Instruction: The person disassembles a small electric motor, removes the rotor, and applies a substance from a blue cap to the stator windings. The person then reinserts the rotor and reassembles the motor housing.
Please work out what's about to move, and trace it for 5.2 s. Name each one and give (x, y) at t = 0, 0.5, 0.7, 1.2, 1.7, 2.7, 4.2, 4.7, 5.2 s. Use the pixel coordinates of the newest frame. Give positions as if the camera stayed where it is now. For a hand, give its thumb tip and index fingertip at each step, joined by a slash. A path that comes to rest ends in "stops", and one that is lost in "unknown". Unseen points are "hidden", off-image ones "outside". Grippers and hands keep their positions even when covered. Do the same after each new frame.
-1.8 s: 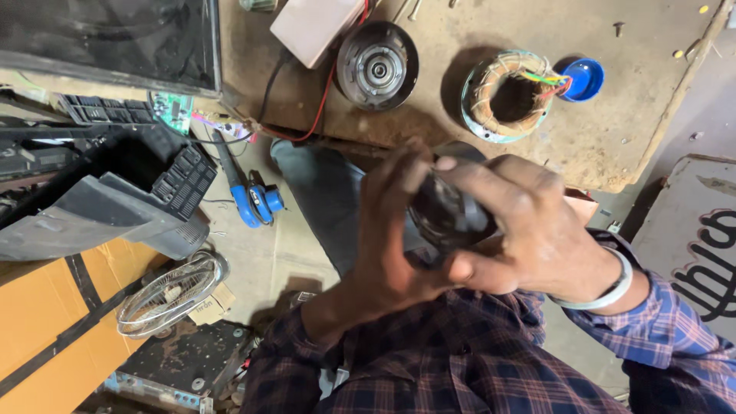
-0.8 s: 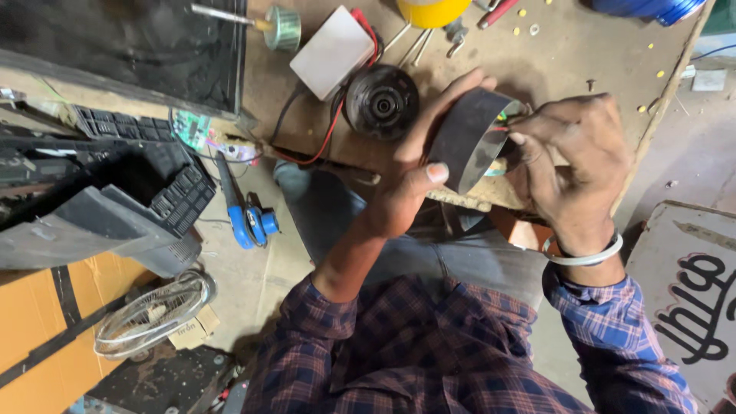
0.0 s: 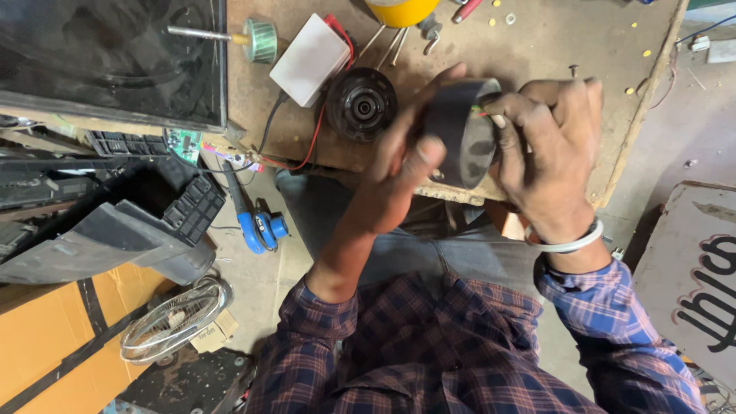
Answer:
black slotted motor housing cup: (462, 132) (461, 132) (453, 127) (462, 134) (495, 141) (556, 138) (500, 148) (497, 120) (527, 110)
green stator with copper windings and wires: (485, 158) (483, 161) (481, 160) hidden hidden hidden (482, 105) (461, 144) (477, 135)
left hand: (437, 145)/(453, 85) (431, 111)/(459, 108) (430, 109)/(461, 92) (437, 121)/(461, 93) (477, 186)/(476, 85) (514, 118)/(523, 97) (521, 168)/(468, 123) (508, 175)/(468, 77) (499, 175)/(459, 68)
right hand: (496, 113)/(494, 110) (492, 132)/(490, 126) (487, 132)/(490, 129) (490, 124)/(490, 120) (508, 126)/(519, 122) (538, 133)/(552, 101) (534, 132)/(543, 112) (542, 151)/(543, 147) (499, 162)/(555, 76)

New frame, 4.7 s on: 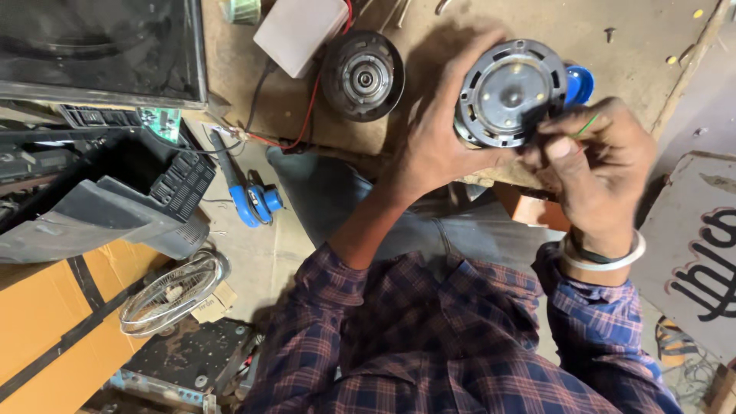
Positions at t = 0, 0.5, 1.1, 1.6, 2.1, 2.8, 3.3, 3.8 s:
black slotted motor housing cup: (513, 93) (550, 83) (529, 93) (522, 107) (528, 98) (519, 92) (530, 93) (529, 90)
green stator with copper windings and wires: (471, 121) (491, 111) (473, 112) hidden hidden (467, 105) (473, 108) (476, 112)
left hand: (520, 155)/(482, 42) (510, 154)/(473, 32) (519, 157)/(482, 49) (541, 137)/(481, 55) (549, 135)/(523, 57) (495, 143)/(458, 46) (510, 144)/(463, 42) (513, 149)/(474, 56)
right hand: (562, 131)/(562, 125) (513, 142)/(585, 43) (541, 128)/(552, 102) (572, 105)/(573, 105) (630, 58)/(590, 90) (523, 157)/(541, 44) (509, 154)/(573, 66) (528, 156)/(591, 95)

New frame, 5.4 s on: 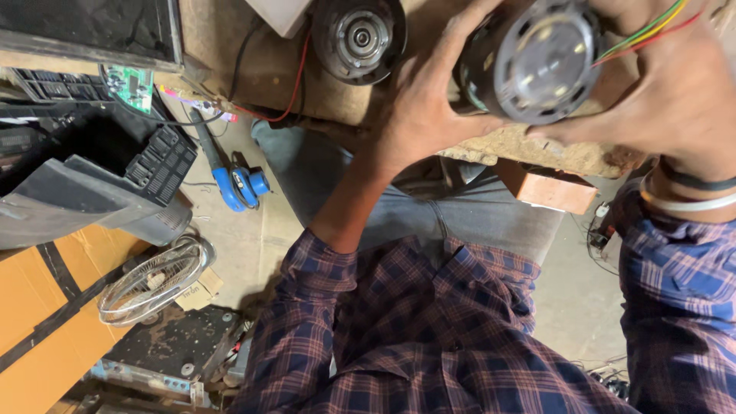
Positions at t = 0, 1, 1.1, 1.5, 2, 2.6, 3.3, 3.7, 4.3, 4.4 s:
black slotted motor housing cup: (543, 63) (523, 66) (524, 64) (515, 68) (488, 105) (514, 95) (518, 90) (504, 94) (500, 103) (501, 103)
green stator with copper windings and wires: (481, 71) hidden hidden hidden hidden (462, 114) (460, 113) hidden hidden hidden
left hand: (505, 123)/(481, 8) (528, 132)/(490, 5) (531, 127)/(487, 9) (513, 119)/outside (487, 152)/(460, 22) (505, 145)/(446, 45) (501, 153)/(462, 50) (501, 167)/(501, 129) (496, 156)/(497, 134) (497, 155)/(496, 132)
right hand: (536, 134)/(554, 9) (574, 46)/(590, 13) (539, 115)/outside (504, 140)/(583, 10) (477, 162)/(534, 51) (478, 154)/(562, 61) (472, 136)/(555, 73) (505, 149)/(545, 79) (481, 151)/(545, 95) (481, 150)/(544, 94)

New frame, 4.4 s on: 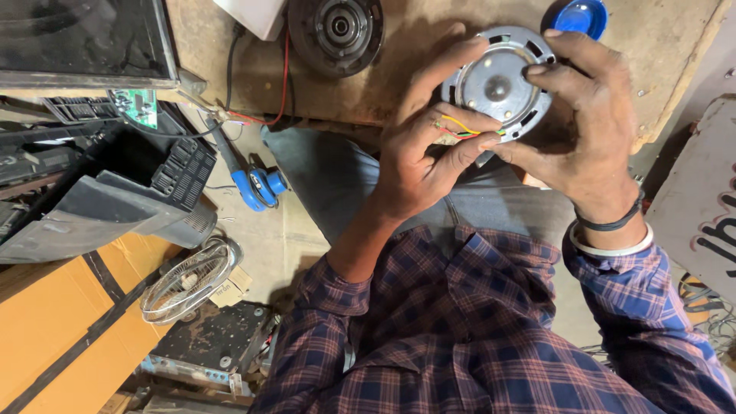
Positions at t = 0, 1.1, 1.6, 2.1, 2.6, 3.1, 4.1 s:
black slotted motor housing cup: (498, 86) (508, 103) (509, 86) (506, 122) (506, 122) (504, 121) (485, 165)
green stator with copper windings and wires: hidden (461, 76) (481, 72) (503, 68) (500, 66) (485, 65) (486, 125)
left hand: (496, 141)/(494, 117) (503, 152)/(442, 22) (489, 146)/(462, 35) (496, 156)/(478, 73) (497, 153)/(473, 73) (457, 185)/(455, 72) (472, 196)/(461, 120)
right hand: (483, 136)/(544, 72) (496, 153)/(545, 48) (491, 143)/(541, 32) (485, 179)/(535, 63) (487, 179)/(535, 65) (493, 179)/(535, 69) (499, 194)/(529, 116)

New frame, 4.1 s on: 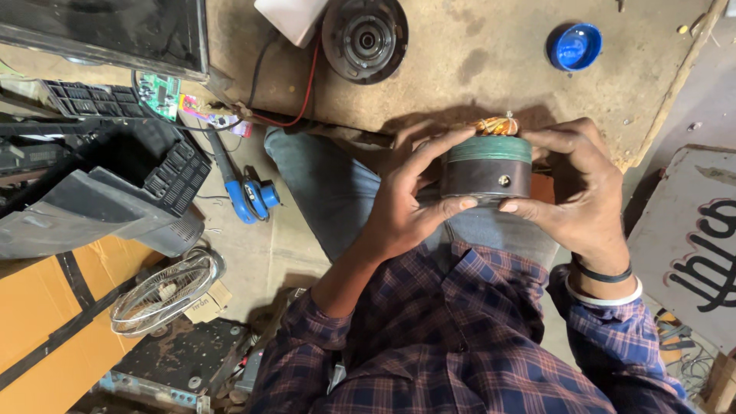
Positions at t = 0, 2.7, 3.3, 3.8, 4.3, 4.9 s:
black slotted motor housing cup: (486, 179) (509, 93) (477, 105) hidden hidden (481, 100)
green stator with copper windings and wires: (489, 143) (536, 89) (504, 106) (505, 98) stops
green rotor with steel shaft: hidden hidden (666, 138) (521, 102) (515, 101) outside
left hand: (474, 206)/(466, 136) (552, 125)/(505, 34) (521, 133)/(460, 49) (523, 137)/(468, 33) (534, 132)/(473, 32) (525, 140)/(466, 47)

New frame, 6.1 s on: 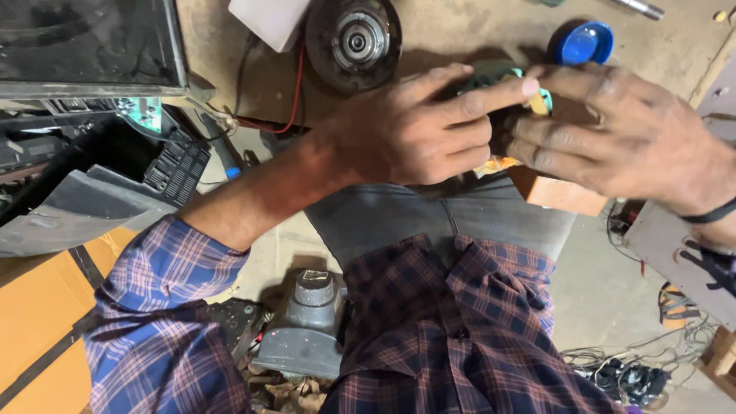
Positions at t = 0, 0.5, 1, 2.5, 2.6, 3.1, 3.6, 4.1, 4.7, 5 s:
green stator with copper windings and wires: (506, 115) (512, 116) (513, 97) (526, 92) (528, 91) (521, 92) (519, 87) (521, 83) (517, 84) (521, 91)
green rotor with steel shaft: (615, 2) (615, 2) hidden (549, 89) (547, 91) (518, 103) (514, 96) (515, 92) (507, 94) (503, 100)
left hand: (470, 140)/(453, 135) (474, 144)/(467, 130) (492, 175)/(502, 77) (542, 144)/(495, 22) (543, 145)/(496, 24) (540, 145)/(494, 20) (533, 141)/(481, 25) (541, 136)/(478, 23) (549, 135)/(481, 16) (544, 152)/(485, 24)
right hand: (562, 141)/(517, 124) (557, 122)/(525, 119) (607, 118)/(608, 83) (615, 96)/(600, 96) (604, 104)/(596, 96) (556, 116)/(562, 83) (552, 93)/(550, 75) (569, 102)/(568, 80) (543, 88)/(537, 64) (549, 106)/(548, 72)

